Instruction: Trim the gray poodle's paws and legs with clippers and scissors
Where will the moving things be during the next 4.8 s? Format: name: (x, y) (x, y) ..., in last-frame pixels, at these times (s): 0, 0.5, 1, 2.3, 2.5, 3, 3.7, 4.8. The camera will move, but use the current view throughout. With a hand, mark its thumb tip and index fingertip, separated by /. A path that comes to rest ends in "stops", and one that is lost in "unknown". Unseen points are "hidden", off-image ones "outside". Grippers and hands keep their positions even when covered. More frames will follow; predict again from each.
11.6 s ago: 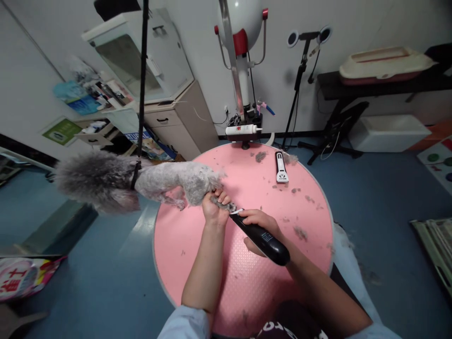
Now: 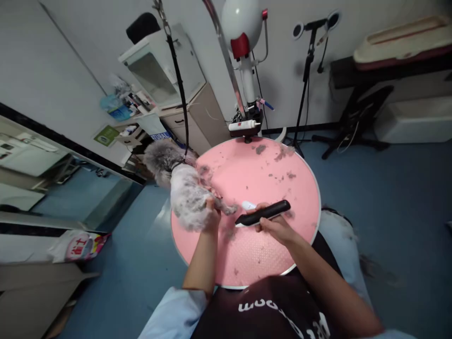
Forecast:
black clipper with white trim: (263, 213) (235, 210) (243, 241) (217, 204) (222, 209) (226, 257) (211, 223) (226, 228)
gray poodle: (184, 186) (175, 189) (176, 189) (171, 194) (171, 194) (171, 195) (182, 201) (183, 203)
left hand: (210, 193)/(210, 192) (204, 189)/(203, 198) (205, 191)/(205, 201) (184, 216)/(190, 216) (184, 216)/(190, 215) (191, 233)/(197, 239) (183, 260)/(178, 271) (188, 257)/(183, 267)
right hand: (257, 219)/(256, 210) (227, 220)/(229, 207) (231, 240)/(233, 230) (215, 213)/(213, 202) (218, 216)/(217, 210) (217, 263)/(219, 256) (209, 218)/(211, 224) (223, 229)/(222, 226)

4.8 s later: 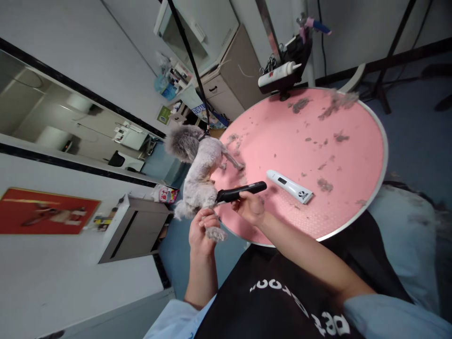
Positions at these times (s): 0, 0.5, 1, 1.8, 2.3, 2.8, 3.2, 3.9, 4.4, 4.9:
black clipper with white trim: (241, 192) (241, 194) (241, 195) (254, 191) (246, 191) (244, 194) (242, 196) (254, 186) (249, 170) (211, 170)
gray poodle: (201, 167) (201, 165) (201, 167) (202, 167) (201, 165) (202, 164) (202, 164) (203, 165) (196, 159) (198, 161)
left hand: (207, 210)/(200, 215) (207, 209)/(201, 216) (210, 207)/(206, 216) (214, 204)/(214, 217) (215, 204)/(216, 215) (214, 205)/(212, 220) (215, 204)/(212, 223) (218, 201)/(226, 204) (194, 193)/(202, 185) (198, 188)/(203, 185)

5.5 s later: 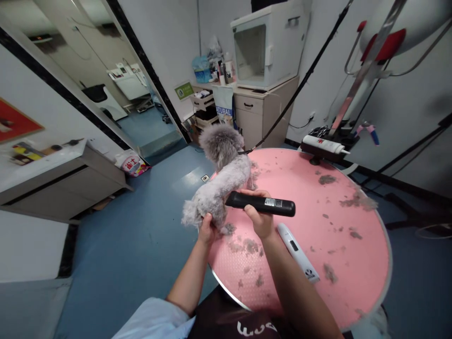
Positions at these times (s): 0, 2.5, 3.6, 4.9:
black clipper with white trim: (261, 203) (240, 200) (248, 205) (272, 198)
left hand: (209, 210)/(212, 204) (199, 205)/(212, 193) (190, 202)/(207, 191) (201, 209)/(215, 202)
right hand: (243, 205)/(250, 194) (237, 206)/(233, 197) (242, 205)/(245, 206) (265, 193)/(262, 199)

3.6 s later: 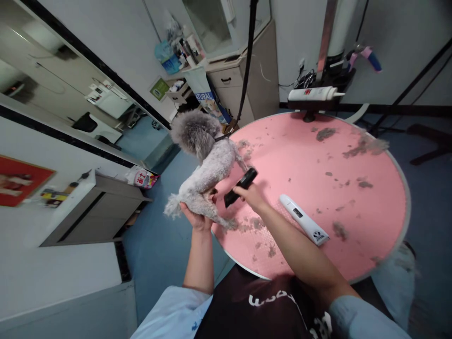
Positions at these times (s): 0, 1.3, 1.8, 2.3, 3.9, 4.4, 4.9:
black clipper with white trim: (240, 187) (259, 173) (241, 179) (235, 184) (244, 186) (235, 191) (233, 202)
left hand: (178, 202)/(195, 186) (192, 205)/(207, 194) (200, 206)/(206, 197) (201, 205)/(206, 200) (195, 204)/(204, 195) unknown
right hand: (234, 189)/(238, 189) (249, 171)/(251, 177) (232, 177)/(235, 177) (224, 194)/(227, 182) (238, 186)/(242, 182) (231, 193)/(228, 189) (230, 209)/(227, 204)

